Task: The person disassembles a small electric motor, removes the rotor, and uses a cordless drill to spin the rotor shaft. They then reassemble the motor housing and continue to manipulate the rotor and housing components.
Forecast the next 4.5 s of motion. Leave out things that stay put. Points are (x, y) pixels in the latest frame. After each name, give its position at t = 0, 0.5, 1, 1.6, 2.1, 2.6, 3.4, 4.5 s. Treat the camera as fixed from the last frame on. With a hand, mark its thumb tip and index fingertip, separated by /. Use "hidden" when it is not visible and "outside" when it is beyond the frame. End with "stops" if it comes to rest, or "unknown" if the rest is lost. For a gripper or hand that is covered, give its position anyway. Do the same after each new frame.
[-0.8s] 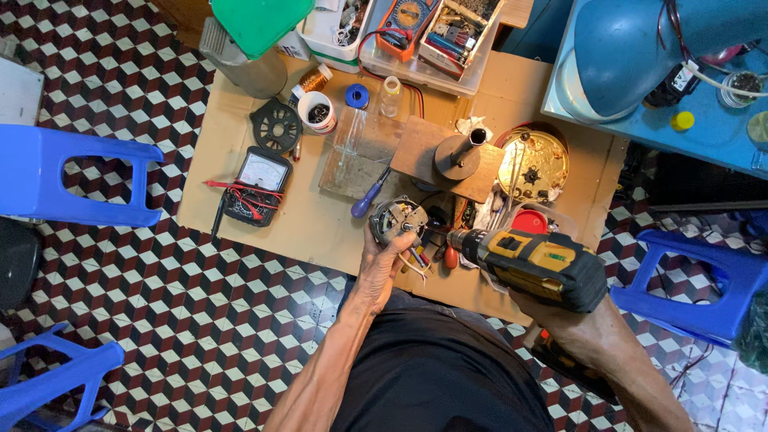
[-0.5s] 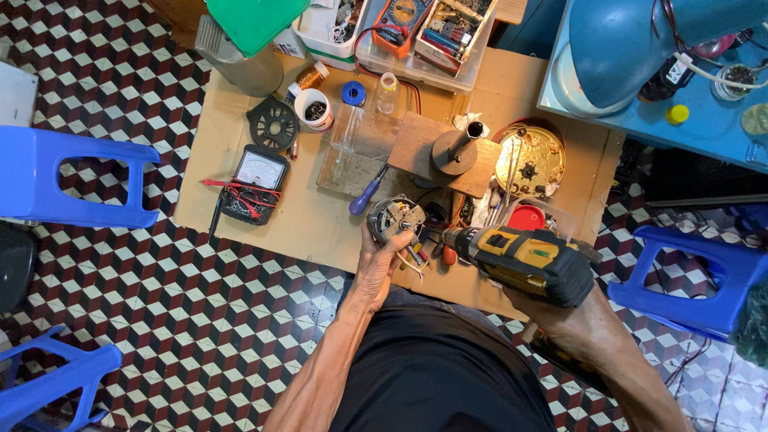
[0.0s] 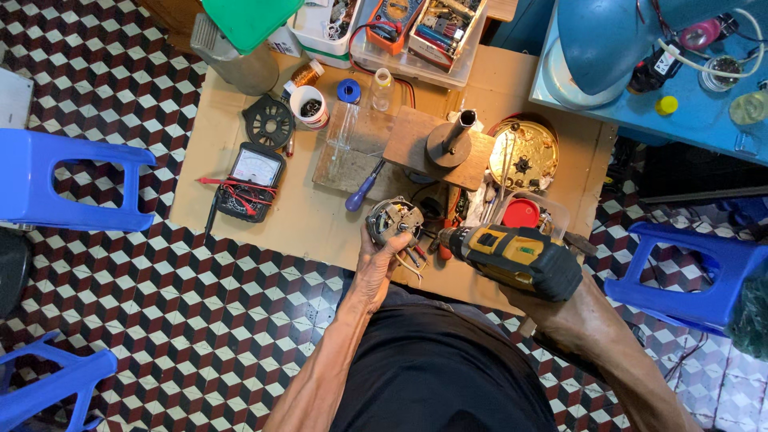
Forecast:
small electric motor: (394, 222) (402, 227) (403, 229) (394, 221) (387, 218) (349, 231) (317, 209) (350, 223)
yellow and black cordless drill: (518, 260) (528, 268) (529, 271) (529, 278) (557, 263) (542, 238) (557, 230) (557, 230)
metal tube with round base: (451, 142) (451, 142) (451, 142) (451, 142) (451, 142) (451, 142) (456, 144) (373, 180)
flat wooden block: (434, 149) (434, 149) (434, 149) (434, 149) (434, 149) (434, 149) (434, 149) (489, 184)
left hand: (406, 239)/(388, 210) (413, 243)/(392, 211) (414, 243)/(392, 210) (414, 236)/(372, 201) (408, 231)/(357, 197) (373, 244)/(322, 214) (339, 217)/(285, 193) (364, 245)/(321, 194)
right hand: (498, 287)/(505, 276) (507, 292)/(514, 293) (506, 293)/(510, 278) (519, 307)/(519, 290) (543, 274)/(536, 262) (501, 241)/(488, 238) (459, 154)/(480, 134) (486, 230)/(510, 157)

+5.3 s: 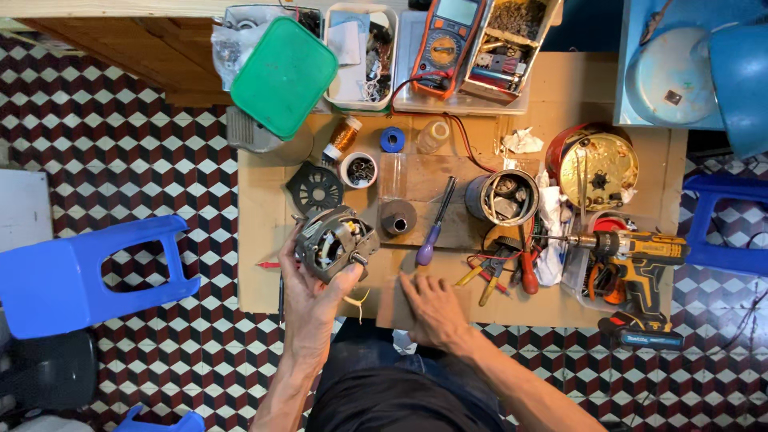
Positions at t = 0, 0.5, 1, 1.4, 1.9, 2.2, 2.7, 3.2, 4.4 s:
small electric motor: (335, 244) (493, 224) (470, 206) (455, 196) (462, 200) (470, 202) (467, 208) stops
yellow and black cordless drill: (640, 262) (640, 262) (641, 254) (611, 253) (717, 323) (767, 311) (738, 238) (716, 240) (725, 247)
flat wooden block: (410, 306) (408, 285) (380, 282) stops
left hand: (354, 270)/(311, 223) (492, 249)/(471, 198) (472, 207)/(453, 180) (462, 205)/(434, 174) (466, 199)/(443, 165) (482, 232)/(464, 162) (474, 236)/(464, 170) (476, 240)/(466, 173) (486, 224)/(474, 183)
right hand: (412, 334)/(403, 270) (425, 311)/(428, 272) (581, 273)/(617, 263) (555, 279)/(576, 272) (614, 347)/(638, 323) (594, 309)/(591, 299) (559, 270)/(561, 256) (567, 274)/(568, 265) (575, 282)/(574, 273)

